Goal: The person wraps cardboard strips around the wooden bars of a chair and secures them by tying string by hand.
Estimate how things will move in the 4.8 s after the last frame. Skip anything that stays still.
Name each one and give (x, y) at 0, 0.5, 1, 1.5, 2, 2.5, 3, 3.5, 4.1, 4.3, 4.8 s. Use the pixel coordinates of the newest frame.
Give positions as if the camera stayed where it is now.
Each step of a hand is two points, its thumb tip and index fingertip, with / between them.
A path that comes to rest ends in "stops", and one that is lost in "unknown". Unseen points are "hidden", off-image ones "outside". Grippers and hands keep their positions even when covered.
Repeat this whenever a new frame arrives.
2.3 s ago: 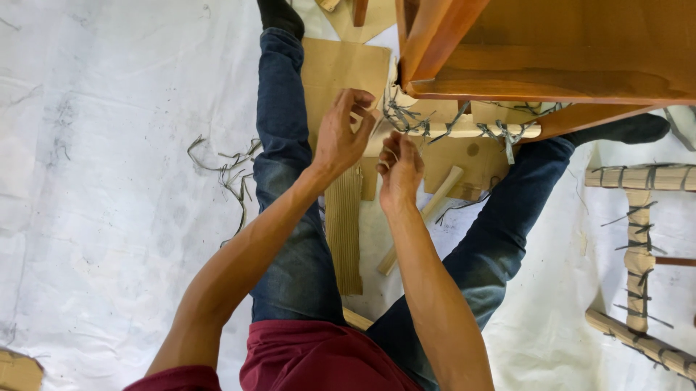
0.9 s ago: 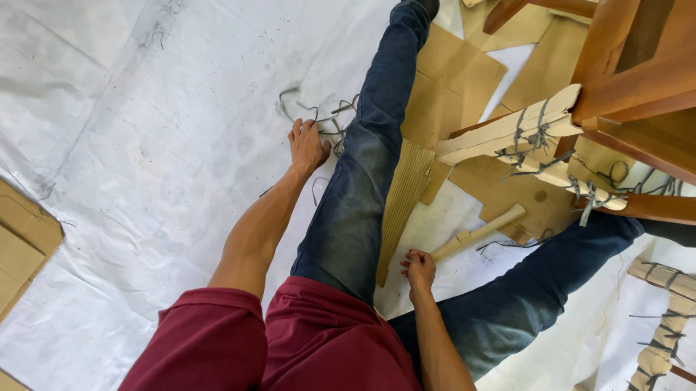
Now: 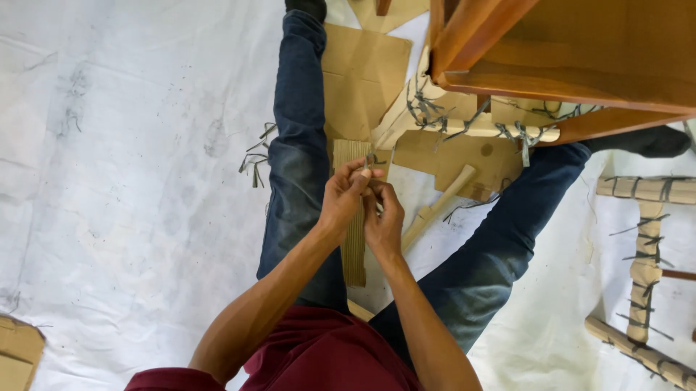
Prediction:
grey string piece: (371, 169) (368, 175) (478, 150) (416, 102) (396, 114) (388, 129) (382, 133) (381, 131) (383, 134) (385, 128) (392, 131)
left hand: (367, 171)/(369, 162) (334, 135)/(339, 126) (322, 106)/(325, 94) (406, 79)/(398, 82) (386, 115)/(381, 120) (376, 130)/(372, 135) (379, 141)/(374, 143) (383, 151)/(380, 152) (379, 143)/(384, 123) (380, 136)/(381, 130) (378, 149)/(382, 144)
right hand: (369, 188)/(368, 183) (398, 205)/(389, 216) (479, 156)/(471, 160) (435, 101)/(431, 94) (413, 145)/(414, 149) (393, 147)/(399, 148) (391, 141)/(394, 135) (389, 137)/(389, 125) (388, 138)/(386, 129) (389, 137)/(388, 129) (392, 133)/(395, 132)

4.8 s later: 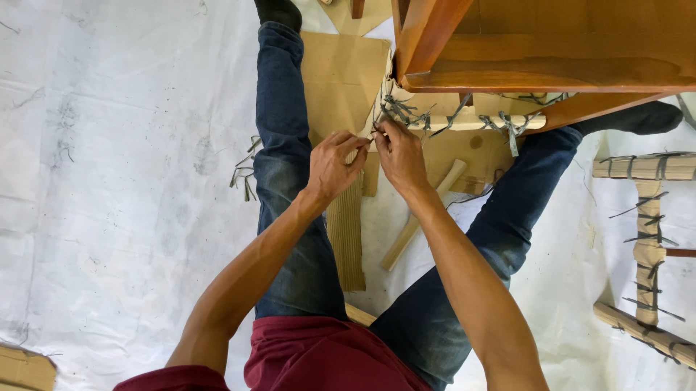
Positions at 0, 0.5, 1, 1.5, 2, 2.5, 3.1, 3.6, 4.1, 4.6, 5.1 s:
grey string piece: (374, 129) (378, 123) (382, 119) (376, 127) (387, 119) (384, 112) (386, 117) stops
left hand: (363, 148)/(367, 142) (369, 133)/(374, 124) (381, 121)/(374, 127) (367, 123)/(365, 129) (363, 101)/(361, 107) (363, 96)/(360, 99) (377, 117)/(377, 113) (376, 117)/(375, 122) (377, 119)/(379, 127) (373, 119)/(369, 120) (376, 127)/(378, 119)
right hand: (376, 131)/(379, 129) (379, 135)/(382, 131) (383, 133)/(389, 130) (384, 137)/(386, 138) (401, 140)/(404, 139) (395, 123)/(393, 128) (390, 131)/(392, 129) (378, 130)/(373, 138) (377, 129)/(372, 133) (382, 127)/(374, 126) (387, 122)/(378, 126)

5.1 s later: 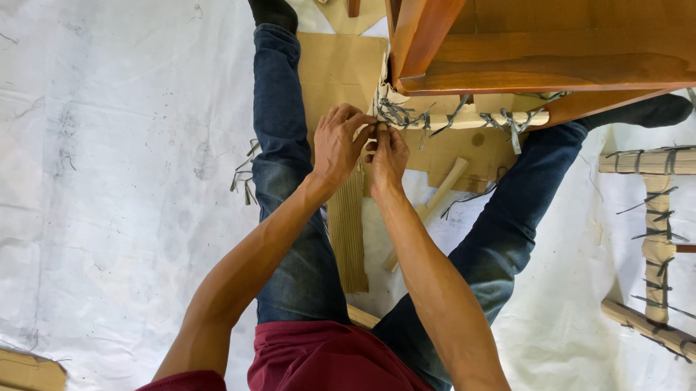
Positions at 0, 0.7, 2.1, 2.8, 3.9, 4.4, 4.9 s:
grey string piece: (380, 123) (378, 124) (401, 105) stops
grey string piece: hidden hidden (250, 210) (250, 210) (347, 188) (372, 210) (384, 179)
long curled grey string: (245, 167) (245, 167) (226, 165) (208, 191) stops
left hand: (370, 129)/(372, 121) (367, 120)/(362, 116) (242, 199)/(239, 192) (250, 196)/(244, 182) (341, 213)/(347, 202) (365, 205)/(369, 208) (342, 147)/(349, 157)
right hand: (382, 123)/(373, 128) (393, 131)/(384, 133) (380, 237)/(377, 237) (378, 237)/(374, 237) (363, 195)/(351, 190) (378, 215)/(373, 218) (426, 204)/(418, 209)

